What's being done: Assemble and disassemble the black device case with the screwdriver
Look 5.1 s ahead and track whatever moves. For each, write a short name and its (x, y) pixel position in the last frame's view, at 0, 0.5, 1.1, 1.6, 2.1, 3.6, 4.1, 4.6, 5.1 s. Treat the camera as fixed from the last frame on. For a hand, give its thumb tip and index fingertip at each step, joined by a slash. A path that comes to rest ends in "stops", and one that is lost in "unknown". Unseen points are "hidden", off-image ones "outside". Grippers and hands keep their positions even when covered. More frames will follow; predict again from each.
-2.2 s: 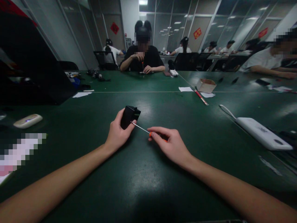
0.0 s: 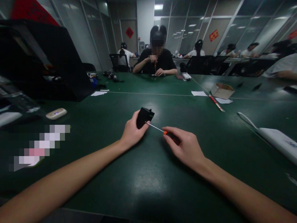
orange and black screwdriver: (164, 132) (164, 133) (167, 127) (172, 124) (164, 131) (158, 133) (157, 134) (166, 129) (167, 128)
black device case with green circuit board: (145, 118) (148, 119) (143, 125) (140, 127) (140, 131) (151, 140) stops
flat black case cover: hidden hidden (142, 123) (140, 124) (141, 128) (151, 137) (151, 136) (141, 115) (139, 112)
left hand: (149, 122)/(145, 111) (151, 124)/(147, 113) (148, 124)/(143, 112) (144, 120)/(140, 115) (145, 130)/(143, 125) (155, 151)/(155, 131) (151, 145)/(151, 131) (136, 114)/(144, 118) (140, 115)/(138, 113)
right hand: (166, 136)/(161, 130) (164, 137)/(161, 130) (168, 132)/(165, 127) (175, 126)/(170, 120) (172, 132)/(165, 126) (165, 137)/(159, 131) (163, 138)/(157, 133) (168, 133)/(166, 130) (169, 132)/(168, 129)

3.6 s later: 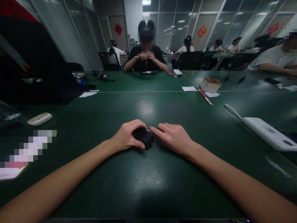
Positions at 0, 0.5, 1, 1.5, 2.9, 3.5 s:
orange and black screwdriver: (149, 130) (149, 131) (158, 125) (159, 125) hidden hidden
black device case with green circuit board: (143, 138) (143, 137) (142, 136) (142, 136) (160, 121) (159, 122)
flat black case cover: (142, 134) (143, 134) (132, 114) (129, 111) (136, 112) (140, 116)
left hand: (146, 148)/(146, 129) (143, 142)/(143, 129) (126, 113)/(135, 116) (131, 113)/(129, 112) (133, 115)/(131, 113) (137, 118)/(139, 115)
right hand: (157, 133)/(151, 128) (155, 135)/(149, 130) (160, 129)/(159, 126) (161, 128)/(161, 125) (165, 117)/(161, 115) (161, 124)/(158, 117)

